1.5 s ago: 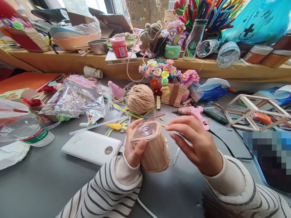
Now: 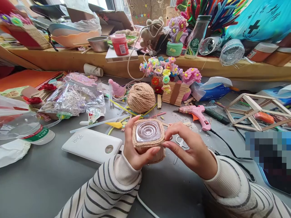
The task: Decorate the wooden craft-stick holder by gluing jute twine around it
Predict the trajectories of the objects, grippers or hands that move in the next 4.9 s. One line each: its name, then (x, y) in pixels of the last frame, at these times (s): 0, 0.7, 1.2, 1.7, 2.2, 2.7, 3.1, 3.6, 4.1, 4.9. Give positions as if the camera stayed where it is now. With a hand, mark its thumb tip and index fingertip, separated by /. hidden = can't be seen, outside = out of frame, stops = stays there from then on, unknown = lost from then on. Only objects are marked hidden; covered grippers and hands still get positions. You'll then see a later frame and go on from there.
wooden craft-stick holder: (149, 140) (149, 142) (150, 143) (150, 144) (154, 143) (158, 143) (161, 137) (159, 136) (163, 139) (162, 139)
left hand: (159, 146)/(142, 119) (156, 147)/(141, 119) (156, 144)/(146, 121) (155, 141)/(146, 121) (159, 144)/(149, 122) (165, 135)/(153, 118) (161, 124)/(156, 113) (164, 132)/(152, 112) (172, 143)/(155, 113) (171, 140)/(155, 114)
right hand: (164, 142)/(166, 143) (165, 143)/(166, 147) (164, 140)/(167, 143) (167, 135)/(167, 141) (163, 137)/(171, 142) (169, 131)/(174, 136) (174, 128)/(177, 131) (175, 123)/(176, 125) (167, 132)/(166, 132) (168, 130)/(168, 132)

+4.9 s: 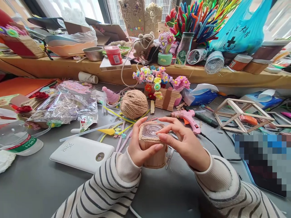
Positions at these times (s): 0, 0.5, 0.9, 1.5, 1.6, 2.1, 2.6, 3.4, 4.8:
wooden craft-stick holder: (152, 145) (148, 144) (147, 144) (144, 144) stops
pink hot glue gun: (188, 116) (188, 116) (187, 116) (193, 111) (195, 110) (189, 113) (186, 118) stops
left hand: (161, 145)/(146, 120) (152, 138)/(139, 119) (151, 139)/(139, 120) (145, 135)/(134, 120) (143, 133)/(134, 120) (142, 131)/(133, 120) stops
right hand: (156, 135)/(158, 137) (189, 106)/(186, 113) (182, 121)/(190, 120) (186, 116)/(192, 118) (188, 114)/(192, 120) (182, 121)/(185, 123) (177, 126)/(182, 117) (175, 128)/(182, 116) (179, 127)/(184, 113)

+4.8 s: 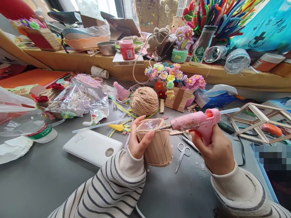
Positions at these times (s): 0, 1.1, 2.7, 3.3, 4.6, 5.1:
pink hot glue gun: (201, 121) (201, 120) hidden (200, 118) (196, 119) (202, 114)
left hand: (153, 130)/(143, 118) (153, 130)/(143, 118) (153, 130)/(144, 118) (152, 130)/(144, 118) (152, 129)/(143, 118) (146, 125)/(144, 117)
right hand: (193, 129)/(199, 115) (195, 129)/(197, 129) unknown

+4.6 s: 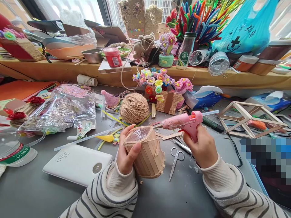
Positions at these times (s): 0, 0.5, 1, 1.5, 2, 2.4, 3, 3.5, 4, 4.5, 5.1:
wooden craft-stick holder: (145, 151) (147, 154) (147, 160) (148, 161) (148, 162) (148, 159) (142, 154) (135, 147) (137, 152) (147, 160) (149, 164)
pink hot glue gun: (186, 122) (193, 117) (192, 121) (191, 123) stops
left hand: (140, 140)/(133, 127) (133, 136)/(134, 126) (127, 136)/(137, 127) (129, 136)/(139, 128) (130, 138)/(139, 127) (131, 138)/(138, 128) (139, 143)/(132, 127) (144, 141)/(123, 123) (146, 141)/(127, 125) (140, 138)/(138, 128) (133, 133)/(144, 131)
right hand: (185, 131)/(186, 123) (184, 125)/(191, 127) (188, 124)/(195, 129) (169, 130)/(161, 127) (159, 132)/(154, 133) (165, 137)/(163, 137) (161, 140)/(165, 140) (165, 134)/(169, 135) (165, 130)/(169, 132) (164, 131)/(166, 132) (162, 128)/(165, 131)

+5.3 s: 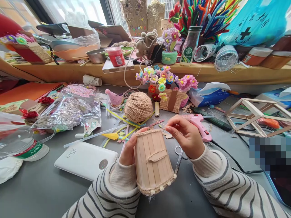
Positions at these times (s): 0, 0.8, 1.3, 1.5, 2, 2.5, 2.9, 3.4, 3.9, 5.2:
wooden craft-stick holder: (153, 161) (154, 161) (156, 159) (155, 160) (148, 151) (145, 149) (149, 155) (152, 160) (153, 164) (152, 166)
left hand: (135, 131)/(148, 130) (135, 134)/(149, 128) (137, 135)/(149, 126) (137, 138)/(148, 127) (141, 150)/(136, 125) (152, 161)/(133, 130) (141, 151)/(136, 128) (138, 146)/(141, 128) (141, 143)/(143, 128) (136, 142)/(143, 128)
right hand: (165, 126)/(167, 130) (164, 128)/(167, 132) (164, 127)/(166, 129) (164, 128)/(165, 129) (169, 144)/(162, 130) (163, 199)/(163, 135) (169, 185)/(163, 133) (163, 184)/(157, 138) (159, 195)/(159, 140) (164, 182)/(162, 136)

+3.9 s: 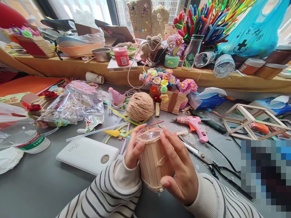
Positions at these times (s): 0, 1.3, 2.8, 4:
wooden craft-stick holder: (155, 159) (153, 161) (147, 155) (156, 146)
left hand: (144, 139)/(145, 126) (139, 138)/(145, 126) (133, 127)/(147, 126) (145, 134)/(145, 124)
right hand: (161, 186)/(162, 136) (165, 175)/(164, 133) (172, 138)/(172, 148) (163, 141)/(158, 133)

